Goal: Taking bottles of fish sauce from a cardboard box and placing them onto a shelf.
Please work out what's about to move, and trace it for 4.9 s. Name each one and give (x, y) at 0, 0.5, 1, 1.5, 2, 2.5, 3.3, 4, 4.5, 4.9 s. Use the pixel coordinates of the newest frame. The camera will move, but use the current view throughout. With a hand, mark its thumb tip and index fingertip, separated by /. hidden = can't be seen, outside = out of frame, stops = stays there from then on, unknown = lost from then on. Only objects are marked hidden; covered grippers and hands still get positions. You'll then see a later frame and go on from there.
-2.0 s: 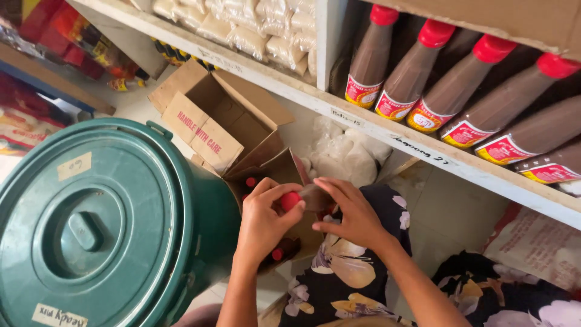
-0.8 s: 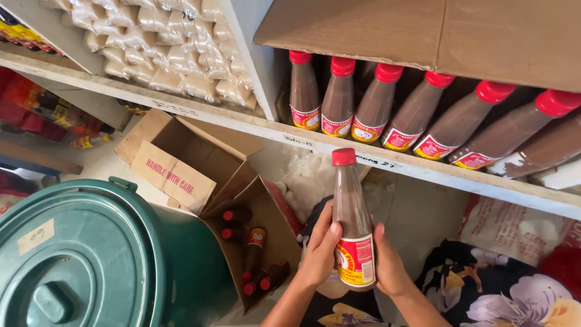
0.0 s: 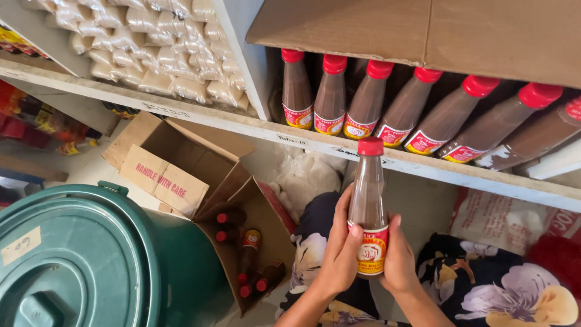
red-capped fish sauce bottle: (369, 211) (377, 205) (368, 211) (370, 213) (466, 132) outside outside outside outside outside
left hand: (360, 227)/(353, 189) (387, 270)/(351, 194) (341, 229)/(355, 199) (342, 229)/(362, 201) (416, 186)/(396, 121) (475, 94)/(489, 18) (529, 45)/outside (531, 41)/outside (521, 43)/outside (525, 18)/outside
right hand: (399, 221)/(370, 211) (410, 216)/(373, 209) (401, 222)/(373, 207) (358, 257)/(372, 202) (426, 191)/(445, 130) (506, 20)/outside outside outside outside outside

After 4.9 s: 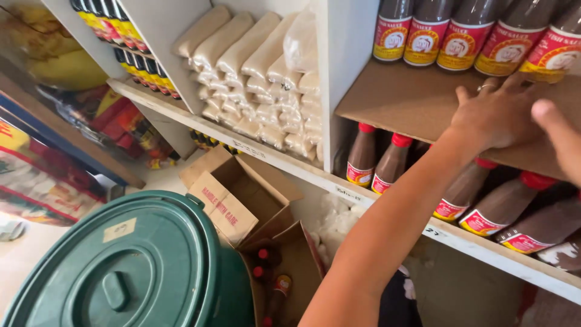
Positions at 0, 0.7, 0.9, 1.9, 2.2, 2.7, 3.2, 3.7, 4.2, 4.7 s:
red-capped fish sauce bottle: (285, 320) (285, 320) (284, 315) (280, 302) (283, 265) (296, 255) (313, 257) (320, 259) (355, 282) (367, 287)
left hand: (546, 124)/(544, 79) (376, 272)/(375, 240) (298, 271)/(283, 242) (281, 299)/(277, 292) (276, 264)/(271, 257) (282, 247)/(285, 231) (300, 253)/(311, 245) (315, 269)/(311, 243) (353, 267)/(368, 267) (341, 248)/(365, 225)
right hand: (535, 109)/(524, 96) (388, 238)/(354, 229) (354, 231)/(331, 227) (300, 276)/(297, 264) (294, 287)/(293, 243) (297, 277)/(300, 252) (329, 264)/(312, 268) (330, 281)/(321, 255) (362, 306)/(365, 267) (385, 305)/(368, 276)

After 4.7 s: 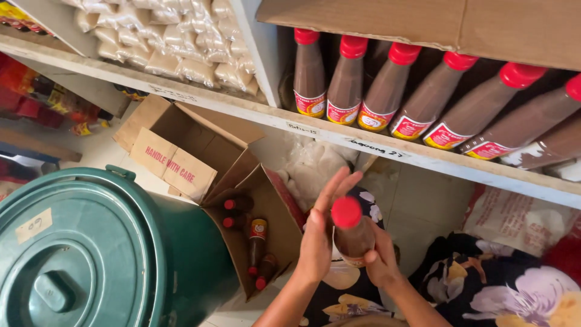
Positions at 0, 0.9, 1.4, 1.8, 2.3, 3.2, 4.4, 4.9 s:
red-capped fish sauce bottle: (352, 234) (362, 209) (378, 212) (380, 215) (371, 223) (399, 217) outside outside
left hand: (319, 213)/(345, 174) (338, 213)/(355, 199) (379, 279)/(367, 196) (357, 229)/(364, 200) (346, 234)/(353, 205) (425, 255)/(382, 191) (538, 40)/outside (548, 35)/outside
right hand: (373, 251)/(351, 219) (397, 211)/(356, 214) (406, 211)/(365, 217) (408, 214)/(361, 224) (400, 226)/(374, 216) (445, 228)/(421, 202) outside outside

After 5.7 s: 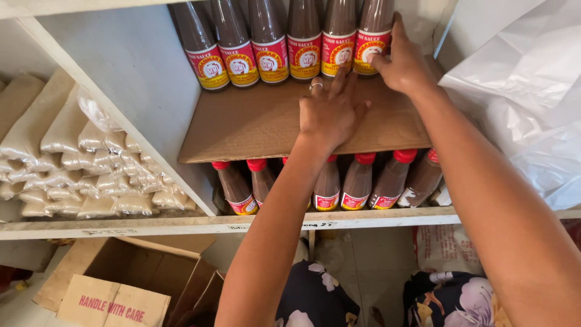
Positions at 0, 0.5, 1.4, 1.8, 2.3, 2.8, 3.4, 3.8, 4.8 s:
red-capped fish sauce bottle: outside outside outside outside outside outside outside outside (222, 309)
left hand: (369, 103)/(352, 70) (352, 108)/(355, 84) outside outside outside outside/(224, 322) outside/(224, 319) (249, 317)/(231, 301) (238, 301)/(240, 282)
right hand: (369, 56)/(396, 8) (365, 71)/(392, 32) (258, 287)/(247, 286) (263, 289)/(252, 285) (254, 294)/(244, 290) outside/(224, 300) outside/(232, 309) (246, 314)/(245, 303) (279, 278)/(260, 288)

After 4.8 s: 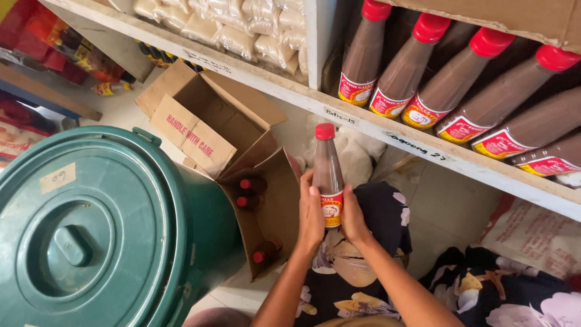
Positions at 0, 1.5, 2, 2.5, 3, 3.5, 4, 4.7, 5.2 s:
red-capped fish sauce bottle: (329, 178) (347, 195) (341, 199) (344, 198) (337, 206) (430, 158) outside outside outside
left hand: (313, 185)/(317, 170) (337, 216)/(343, 191) (329, 216)/(337, 191) (329, 210)/(341, 193) (325, 219)/(320, 188) (446, 229)/(409, 166) outside outside outside
right hand: (350, 185)/(325, 185) (365, 190)/(329, 215) (358, 193)/(324, 218) (360, 196)/(325, 216) (360, 202)/(331, 211) (478, 170)/(421, 158) outside outside outside

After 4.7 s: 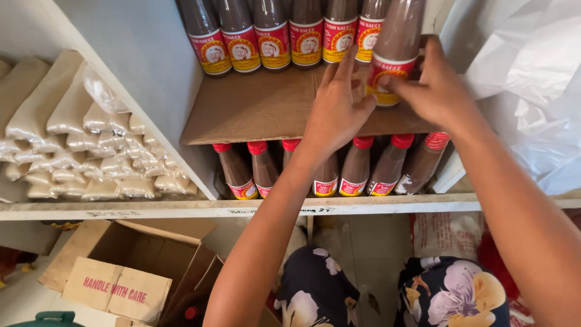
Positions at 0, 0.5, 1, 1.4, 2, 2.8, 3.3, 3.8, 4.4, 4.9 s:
red-capped fish sauce bottle: (396, 50) (412, 28) (411, 26) (408, 29) (410, 35) hidden hidden hidden hidden hidden
red-capped fish sauce bottle: outside outside outside outside outside outside outside outside (177, 316) (190, 266)
left hand: (373, 97)/(349, 43) (362, 114)/(368, 78) (357, 123)/(370, 91) (356, 126)/(368, 95) (362, 128)/(372, 92) outside outside/(238, 320) outside/(232, 324) (212, 320)/(228, 288) (225, 281)/(197, 266)
right hand: (383, 81)/(410, 46) (409, 45)/(433, 9) (405, 39)/(424, 8) (404, 46)/(427, 13) (408, 74)/(426, 36) (235, 286)/(230, 280) (237, 292)/(233, 281) (236, 294)/(231, 279) (243, 326)/(227, 291) (230, 296)/(235, 265)

